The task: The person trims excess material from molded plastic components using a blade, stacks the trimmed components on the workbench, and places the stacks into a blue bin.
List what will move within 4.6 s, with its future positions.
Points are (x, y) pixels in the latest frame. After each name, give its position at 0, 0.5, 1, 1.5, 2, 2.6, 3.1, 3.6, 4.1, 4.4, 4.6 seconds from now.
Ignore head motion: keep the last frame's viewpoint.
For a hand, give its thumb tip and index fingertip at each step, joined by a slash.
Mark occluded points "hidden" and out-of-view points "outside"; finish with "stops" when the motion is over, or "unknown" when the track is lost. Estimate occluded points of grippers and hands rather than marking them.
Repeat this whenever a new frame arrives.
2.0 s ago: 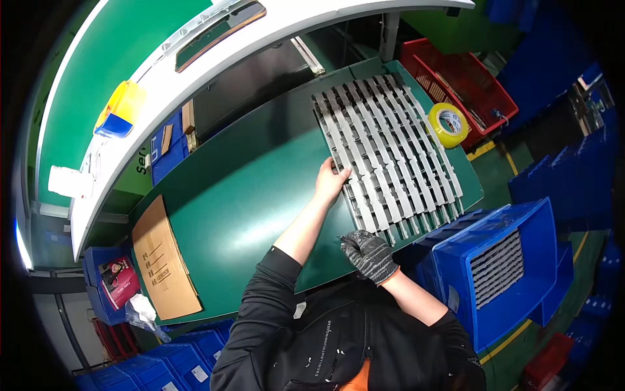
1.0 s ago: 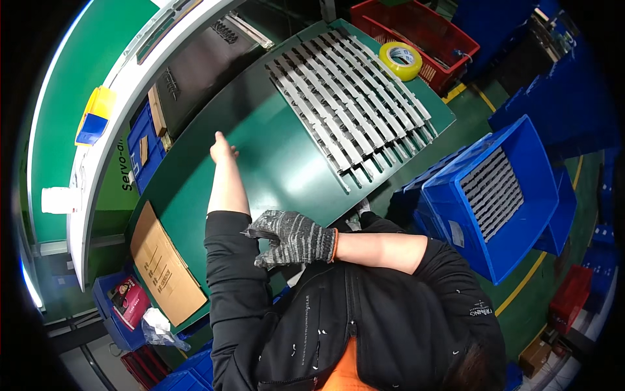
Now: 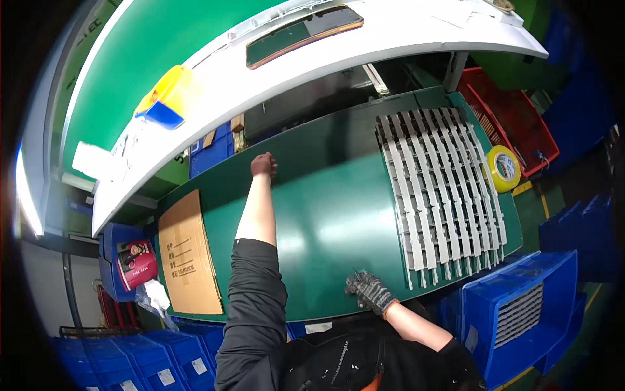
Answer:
small trimming blade: (355, 274) hidden hidden hidden (350, 261) (368, 287) (358, 281) (355, 276) (383, 254) (361, 257) (365, 270)
gray finned plastic component: hidden hidden hidden (327, 86) (305, 211) (313, 246) (292, 264) (290, 268) (338, 307) (330, 304) (326, 309)
gray finned plastic component: hidden hidden hidden hidden (327, 208) (329, 240) stops
left hand: (266, 152)/(270, 155) (272, 113)/(268, 105) (308, 97)/(306, 86) (334, 100)/(332, 97) (313, 284)/(313, 273) (308, 245)/(297, 237) (286, 262)/(278, 259) (287, 273)/(284, 273) (304, 324)/(312, 310) (326, 313)/(337, 303) (322, 317)/(332, 306)
right hand: (347, 285)/(344, 281) (356, 289)/(358, 287) (349, 287)/(348, 289) (349, 271)/(345, 277) (345, 266)/(342, 279) (367, 294)/(363, 297) (357, 291)/(356, 295) (356, 286)/(353, 289) (360, 269)/(355, 266) (361, 267)/(356, 266) (372, 286)/(366, 286)

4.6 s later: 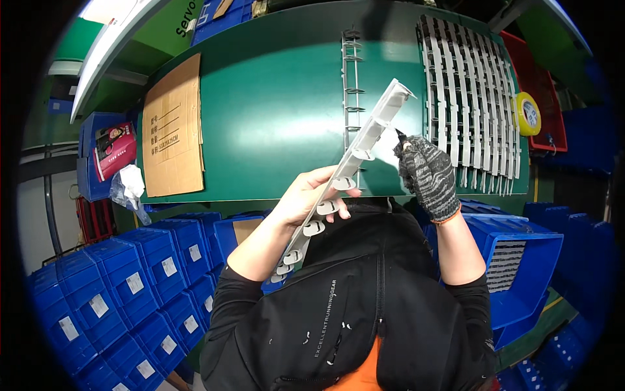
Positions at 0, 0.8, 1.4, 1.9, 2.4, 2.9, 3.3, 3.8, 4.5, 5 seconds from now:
small trimming blade: (400, 136) (403, 153) (383, 158) (448, 116) (433, 132) (420, 145) (400, 159) (385, 142) (394, 150) (428, 113)
gray finned plastic component: (344, 176) (349, 175) (350, 172) (397, 163) (386, 167) (395, 164) (392, 160) (367, 150) (415, 123) (397, 106)
left hand: (340, 184)/(350, 176) (346, 184)/(358, 173) (347, 177)/(359, 168) (336, 176)/(360, 168) (347, 201)/(361, 187) (348, 192)/(366, 180) (346, 185)/(360, 183) (359, 184)/(354, 178) (369, 177)/(368, 166) (338, 163)/(349, 171)
right hand: (405, 155)/(396, 155) (409, 165)/(401, 162) (393, 167)/(398, 163) (468, 121)/(449, 119) (472, 118)/(449, 119) (422, 152)/(412, 150) (404, 167)/(398, 165) (395, 155)/(394, 154) (385, 158)/(392, 155) (425, 116)/(421, 111)

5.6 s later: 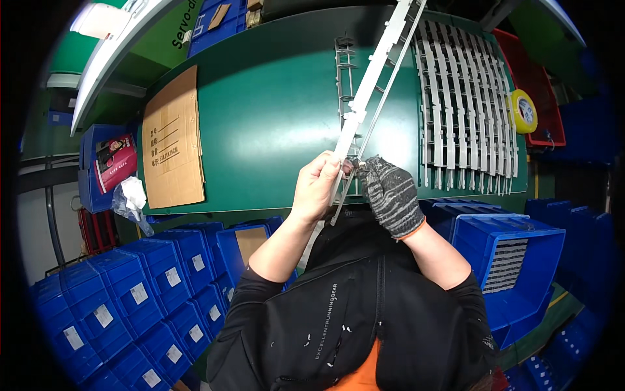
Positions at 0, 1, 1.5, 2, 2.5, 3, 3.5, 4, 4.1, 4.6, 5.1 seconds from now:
small trimming blade: (359, 163) (372, 118) (340, 155) (326, 158) hidden hidden hidden hidden (376, 143) (340, 160) (360, 163)
gray finned plastic component: (369, 108) (346, 130) (327, 122) (315, 120) (297, 115) stops
gray finned plastic component: (345, 101) (345, 101) (345, 101) (345, 101) (346, 107) (350, 110) (333, 112) (208, 156) (217, 154) (306, 198) (305, 209)
left hand: (337, 159)/(346, 170) (311, 161)/(331, 161) (291, 150)/(320, 150) (283, 152)/(310, 151) (281, 167)/(297, 161) (285, 378)/outside (250, 108)/(258, 97) (128, 98)/(138, 84) (178, 80)/(179, 60) (330, 142)/(337, 151) (338, 146)/(343, 160)
right hand: (363, 177)/(361, 173) (370, 137)/(366, 132) (349, 163)/(346, 164) (333, 163)/(331, 162) (348, 156)/(358, 142) (376, 164)/(381, 154) (378, 186)/(379, 174) (351, 183)/(347, 175) (370, 153)/(364, 164) (349, 173)/(352, 170) (368, 163)/(372, 161)

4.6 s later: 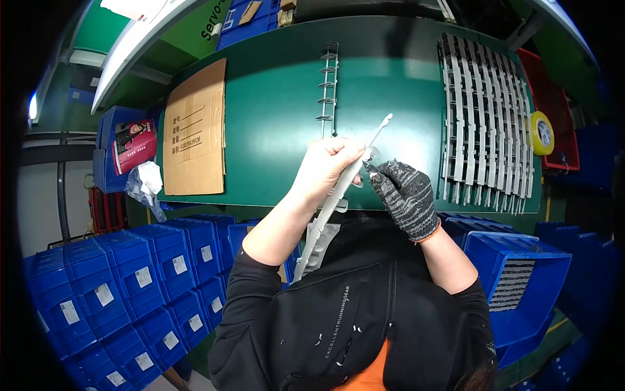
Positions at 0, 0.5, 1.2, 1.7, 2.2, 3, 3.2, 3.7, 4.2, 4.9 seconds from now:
small trimming blade: (368, 166) (387, 171) (375, 168) (390, 161) hidden hidden hidden (373, 168) (389, 152) (377, 161)
gray finned plastic component: (334, 200) (332, 211) (336, 206) (340, 205) (356, 148) (360, 149) (374, 163) (344, 174) (344, 175) (340, 172)
left hand: (361, 148)/(366, 157) (368, 153)/(371, 166) (366, 153)/(372, 163) (367, 157)/(373, 163) (355, 156)/(354, 153) (204, 168)/(222, 171) (288, 166)/(306, 163) (342, 142)/(365, 158) (345, 146)/(365, 156) (343, 148)/(360, 151)
right hand: (376, 180)/(378, 177) (395, 172)/(399, 171) (375, 182)/(380, 184) (392, 175)/(392, 181) (389, 163)/(388, 169) (447, 121)/(442, 119) (415, 129)/(408, 126) (381, 180)/(386, 176) (395, 165)/(400, 167) (385, 173)/(388, 173)

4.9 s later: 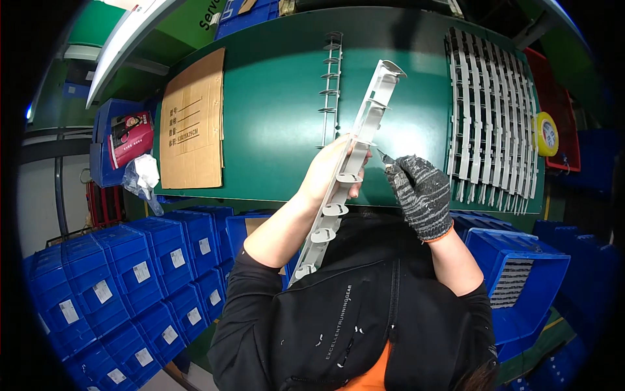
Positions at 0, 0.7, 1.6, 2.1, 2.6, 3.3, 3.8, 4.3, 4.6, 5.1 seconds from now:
small trimming blade: (385, 157) (393, 139) (412, 135) (404, 133) (403, 137) (403, 142) (386, 159) (400, 143) (407, 135) (405, 148)
gray finned plastic component: (347, 168) (365, 162) (371, 167) (379, 163) (406, 149) (395, 116) (408, 108) (411, 99) (386, 113) (399, 122)
left hand: (351, 143)/(367, 147) (366, 151)/(355, 167) (369, 152)/(367, 168) (368, 136)/(367, 125) (335, 151)/(334, 165) (334, 162)/(335, 186) (358, 155)/(361, 174) (366, 160)/(365, 166) (368, 165)/(365, 168) (333, 145)/(318, 138)
right hand: (393, 171)/(396, 171) (403, 154)/(402, 150) (406, 154)/(401, 155) (396, 151)/(396, 145) (448, 128)/(440, 127) (417, 150)/(411, 149) (398, 173)/(393, 168) (400, 182)/(393, 195) (399, 153)/(399, 149) (401, 160)/(406, 149)

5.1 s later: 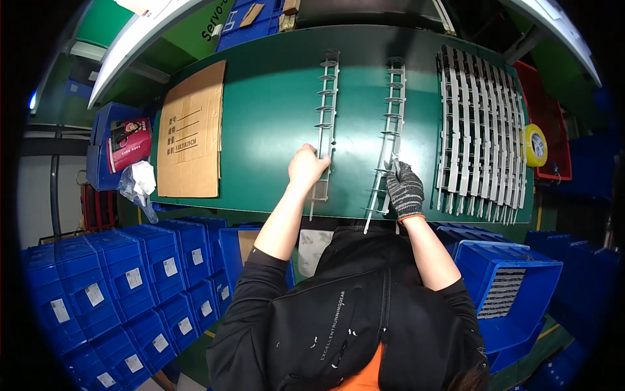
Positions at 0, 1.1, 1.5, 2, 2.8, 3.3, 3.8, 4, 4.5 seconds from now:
small trimming blade: (395, 162) (401, 172) (405, 173) (397, 181) (388, 191) (378, 209) (374, 216) (375, 219) (375, 224)
gray finned plastic component: (325, 130) (363, 162) (366, 166) (374, 142) (403, 111) (429, 123) stops
gray finned plastic component: (390, 137) (385, 168) (388, 171) (395, 142) (410, 110) (432, 124) stops
left hand: (326, 159)/(311, 152) (362, 180)/(363, 163) (365, 186)/(365, 167) (379, 177)/(376, 160) (408, 128)/(398, 114) (434, 56)/(419, 40) outside outside outside
right hand: (391, 174)/(397, 163) (395, 188)/(389, 182) (398, 189)/(392, 183) (392, 174)/(404, 156) (385, 203)/(390, 188) (381, 222)/(378, 209) (373, 228)/(377, 218) (373, 232)/(377, 222) (374, 236)/(376, 226)

